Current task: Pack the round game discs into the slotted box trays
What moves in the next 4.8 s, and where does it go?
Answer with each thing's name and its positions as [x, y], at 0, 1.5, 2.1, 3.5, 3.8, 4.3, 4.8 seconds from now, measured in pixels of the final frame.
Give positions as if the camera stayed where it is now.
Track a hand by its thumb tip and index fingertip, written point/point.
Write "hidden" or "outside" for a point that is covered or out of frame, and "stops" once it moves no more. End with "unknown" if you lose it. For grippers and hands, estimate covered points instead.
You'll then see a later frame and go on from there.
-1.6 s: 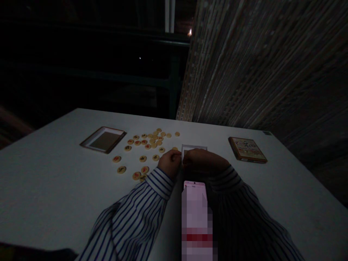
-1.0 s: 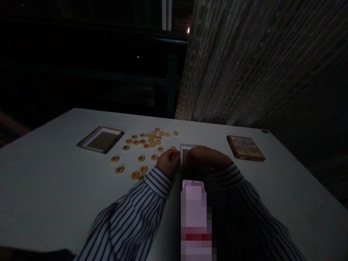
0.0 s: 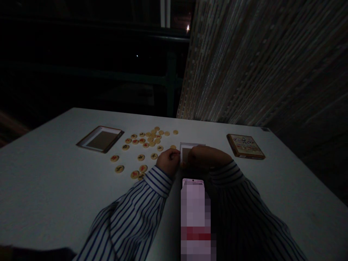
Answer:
left hand: [178, 155]/[180, 154] [178, 156]/[180, 154] [178, 155]/[180, 154] [179, 149]/[180, 148] [174, 143]/[174, 142] [144, 128]/[145, 128] [131, 138]/[134, 136]
right hand: [190, 164]/[193, 165] [199, 161]/[198, 159] [201, 163]/[197, 161] [198, 132]/[196, 134] [199, 131]/[195, 132] [194, 134]/[191, 137] [177, 141]/[176, 139]

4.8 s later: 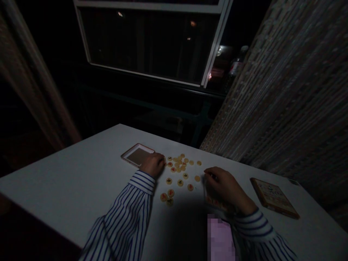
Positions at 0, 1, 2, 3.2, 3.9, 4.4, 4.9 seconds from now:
round wooden game disc with red character: [170, 165] [168, 163] [171, 160] [189, 175] [192, 174] [203, 172] [206, 184]
left hand: [165, 161]/[166, 158] [162, 162]/[165, 160] [168, 158]/[171, 158] [187, 172]/[188, 168] [190, 173]/[190, 169] [206, 177]/[200, 168] [211, 189]/[206, 181]
right hand: [207, 173]/[203, 171] [170, 165]/[172, 164] [172, 163]/[173, 160] [192, 180]/[191, 173] [208, 175]/[204, 172] [221, 174]/[216, 169] [219, 175]/[214, 172]

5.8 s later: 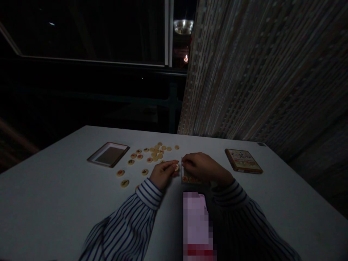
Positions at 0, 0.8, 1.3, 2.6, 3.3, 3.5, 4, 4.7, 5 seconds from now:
round wooden game disc with red character: [177, 168] [178, 167] [178, 166] [180, 165] [186, 166] [186, 168] [185, 170] stops
right hand: [185, 164]/[182, 164] [183, 166]/[181, 167] [182, 167]/[177, 165] [181, 168]/[180, 164] [187, 168]/[188, 168] [187, 170]/[188, 171] [188, 172]/[188, 172] stops

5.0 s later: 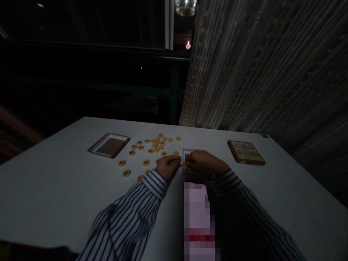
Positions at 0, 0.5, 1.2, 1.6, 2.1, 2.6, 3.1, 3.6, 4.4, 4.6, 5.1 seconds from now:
left hand: [179, 162]/[181, 159] [180, 162]/[181, 159] [180, 162]/[182, 159] [180, 163]/[181, 160] [179, 162]/[181, 159] [178, 160]/[181, 157] [176, 158]/[179, 154] [176, 158]/[179, 154] [144, 173]/[146, 166] [142, 183]/[148, 172] [140, 184]/[145, 172]
right hand: [189, 163]/[189, 165] [190, 164]/[189, 165] [192, 161]/[191, 163] [193, 158]/[193, 160] [192, 155]/[192, 157] [193, 150]/[191, 150] [188, 133]/[184, 130] [190, 133]/[186, 130] [176, 146]/[173, 144] [175, 149]/[171, 147] [169, 161]/[166, 158]

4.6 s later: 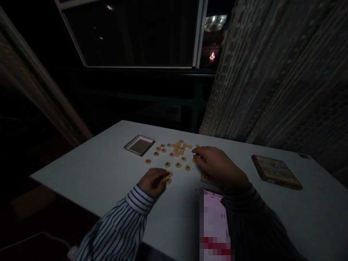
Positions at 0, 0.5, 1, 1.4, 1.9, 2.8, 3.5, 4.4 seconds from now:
round wooden game disc with red character: hidden hidden [163, 179] [162, 178] [161, 176] [178, 164] [198, 156] [205, 162]
left hand: [164, 182]/[169, 173] [162, 183]/[167, 173] [163, 180]/[166, 173] [162, 179]/[166, 171] [162, 179]/[163, 167] [178, 166]/[181, 153] [201, 159]/[202, 144] [205, 166]/[206, 152]
right hand: [196, 156]/[192, 153] [190, 165]/[186, 162] [189, 168]/[186, 166] [192, 166]/[187, 162] [196, 163]/[194, 163] [206, 158]/[198, 151] [211, 155]/[205, 151] [209, 160]/[207, 161]

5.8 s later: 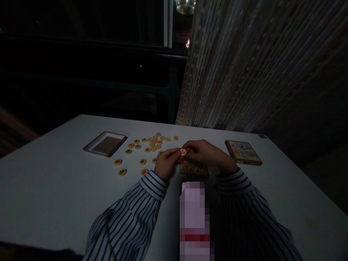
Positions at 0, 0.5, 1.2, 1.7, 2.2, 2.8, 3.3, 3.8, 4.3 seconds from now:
round wooden game disc with red character: [183, 152] [183, 153] [189, 156] [189, 161] stops
left hand: [183, 152]/[182, 150] [183, 152]/[183, 150] [178, 155]/[179, 152] [178, 158]/[180, 153] stops
right hand: [187, 154]/[182, 152] [184, 155]/[182, 151] [191, 158]/[190, 157] [191, 163]/[191, 162] [192, 163]/[191, 162] [194, 162]/[190, 164] [195, 162]/[189, 163] [195, 163]/[191, 165] [195, 163]/[191, 165]

